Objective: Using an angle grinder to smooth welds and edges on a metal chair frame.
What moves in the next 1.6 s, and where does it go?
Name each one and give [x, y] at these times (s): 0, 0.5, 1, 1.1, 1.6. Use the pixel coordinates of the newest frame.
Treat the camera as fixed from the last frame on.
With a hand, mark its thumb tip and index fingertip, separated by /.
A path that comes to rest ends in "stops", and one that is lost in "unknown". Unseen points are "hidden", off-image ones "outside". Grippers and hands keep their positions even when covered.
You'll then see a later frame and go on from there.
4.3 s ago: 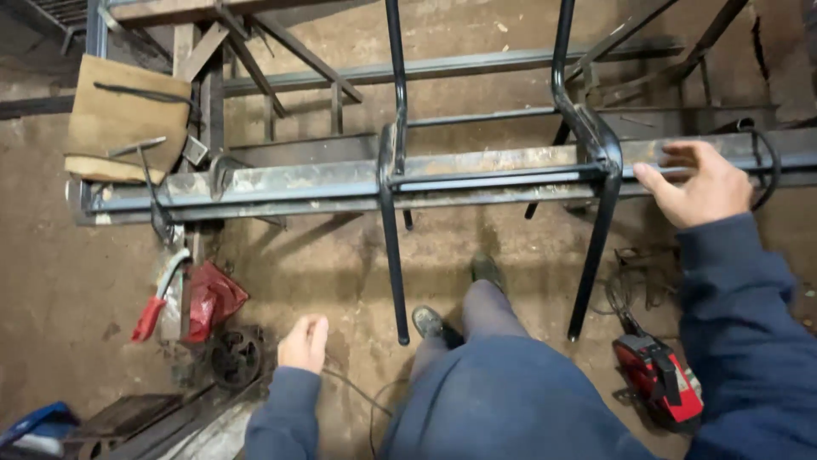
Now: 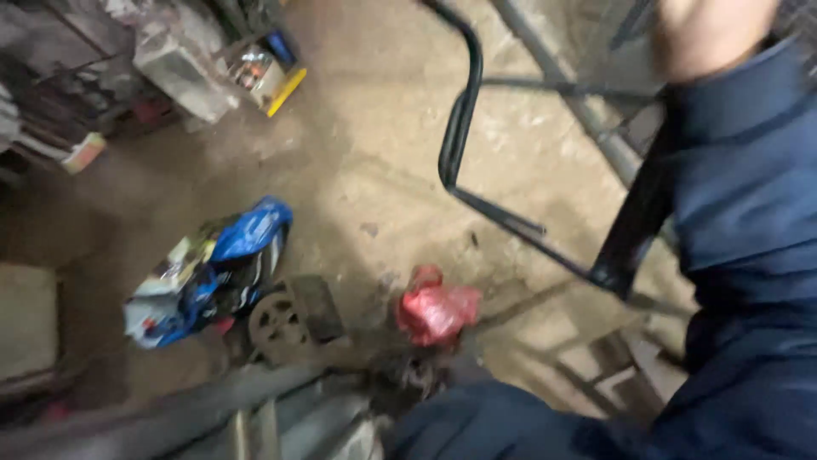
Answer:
black metal chair frame: [549, 166] [480, 80] outside outside outside
right hand: [620, 20]/[646, 18] [476, 31]/[509, 22] outside outside outside

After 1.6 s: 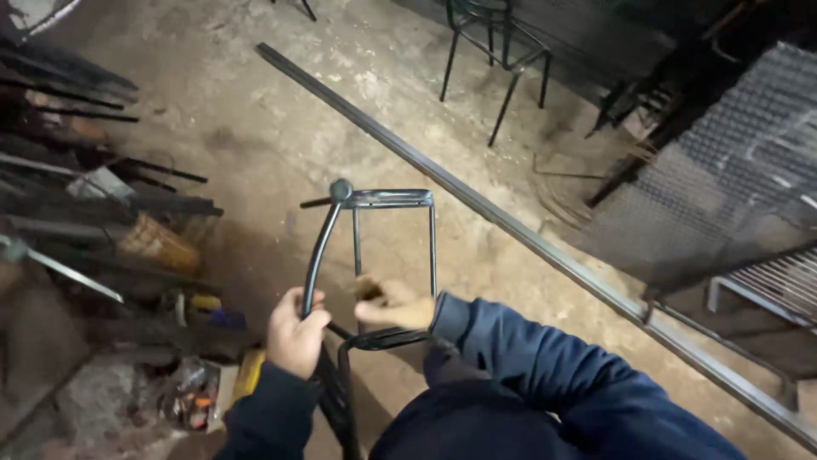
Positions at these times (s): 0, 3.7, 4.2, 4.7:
right hand: [360, 314]/[349, 288] outside outside outside

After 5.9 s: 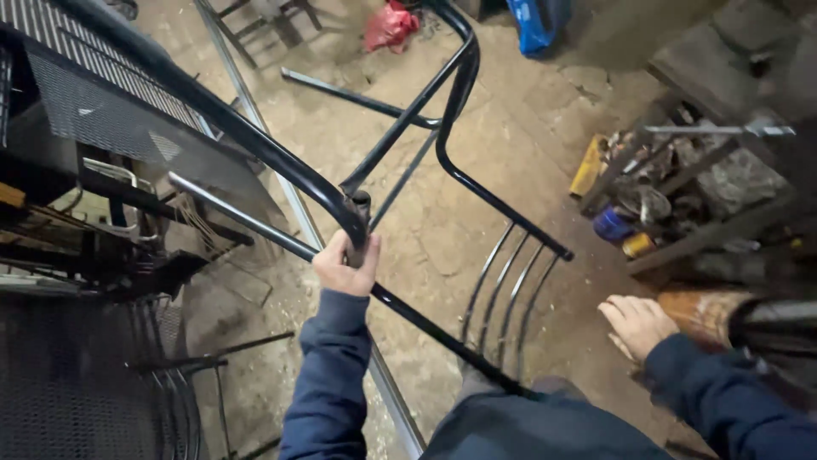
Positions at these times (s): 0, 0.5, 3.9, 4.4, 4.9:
black metal chair frame: [402, 204] [361, 24] hidden outside outside
left hand: [375, 236]/[366, 238] [330, 64]/[317, 54] unknown
right hand: [613, 336]/[600, 303] [490, 63]/[505, 27] outside outside outside

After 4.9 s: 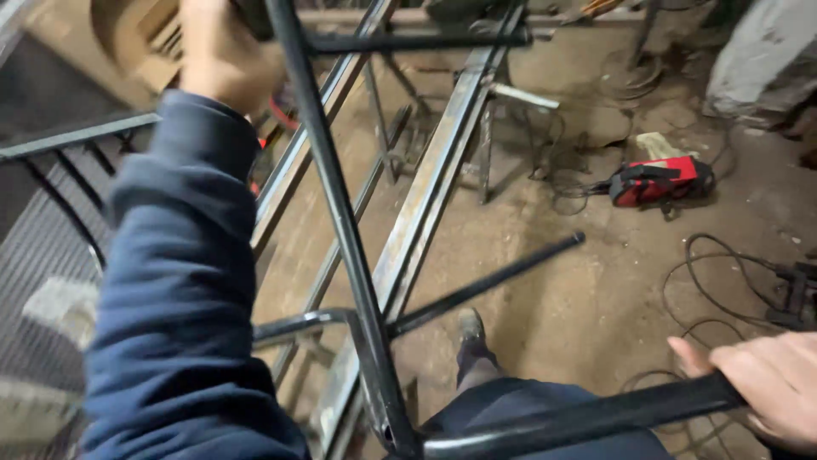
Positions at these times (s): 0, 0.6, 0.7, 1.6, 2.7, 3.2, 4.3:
black metal chair frame: [338, 281] [361, 103] [372, 101] [423, 92] [390, 140] [379, 135] [367, 143]
left hand: [288, 35]/outside [407, 44]/[388, 5] [417, 44]/[397, 4] outside [330, 205]/[311, 225] [346, 218]/[329, 235] [339, 196]/[320, 213]
right hand: [676, 357]/[716, 363] [570, 306]/[602, 314] [566, 313]/[586, 303] [569, 137]/[593, 49] [393, 58]/[399, 46] [406, 61]/[408, 17] [334, 206]/[344, 156]

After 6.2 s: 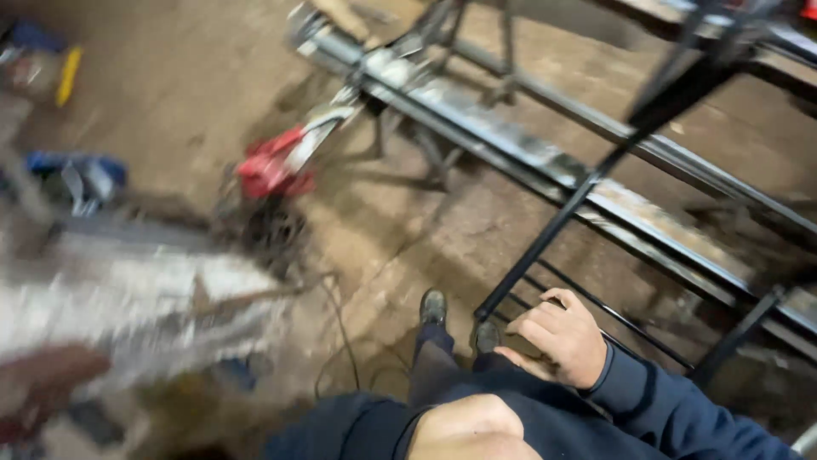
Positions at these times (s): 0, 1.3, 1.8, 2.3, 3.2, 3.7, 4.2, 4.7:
angle grinder with side handle: hidden [70, 422] [70, 422] [70, 422] [70, 422] [99, 402] outside outside
left hand: [805, 412]/[720, 401] outside unknown
right hand: [499, 348]/[509, 332] outside outside/[348, 440] [419, 459]/[428, 428] [119, 425]/[137, 387] [121, 407]/[136, 380] outside outside

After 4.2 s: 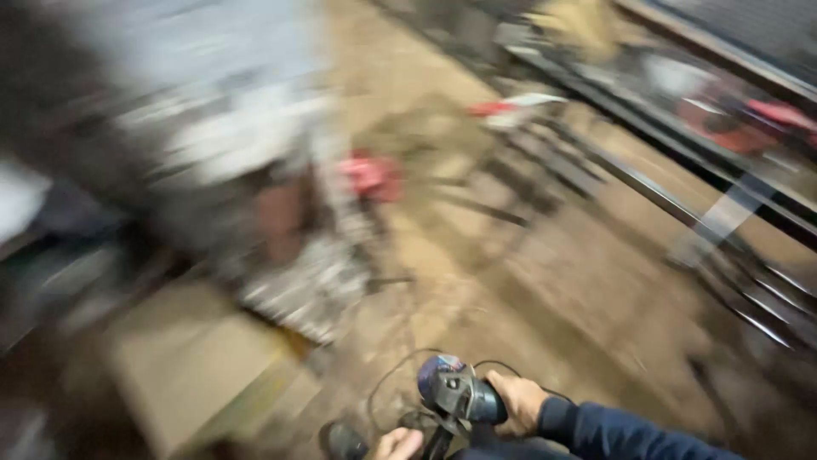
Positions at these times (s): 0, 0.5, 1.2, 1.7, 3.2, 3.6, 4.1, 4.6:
angle grinder with side handle: [462, 394] [712, 374] outside outside outside outside outside outside
left hand: [415, 437]/[417, 438] [621, 422]/[619, 398] outside outside outside outside outside outside
right hand: [495, 430]/[481, 387] [723, 416]/[728, 370] outside outside outside outside outside outside

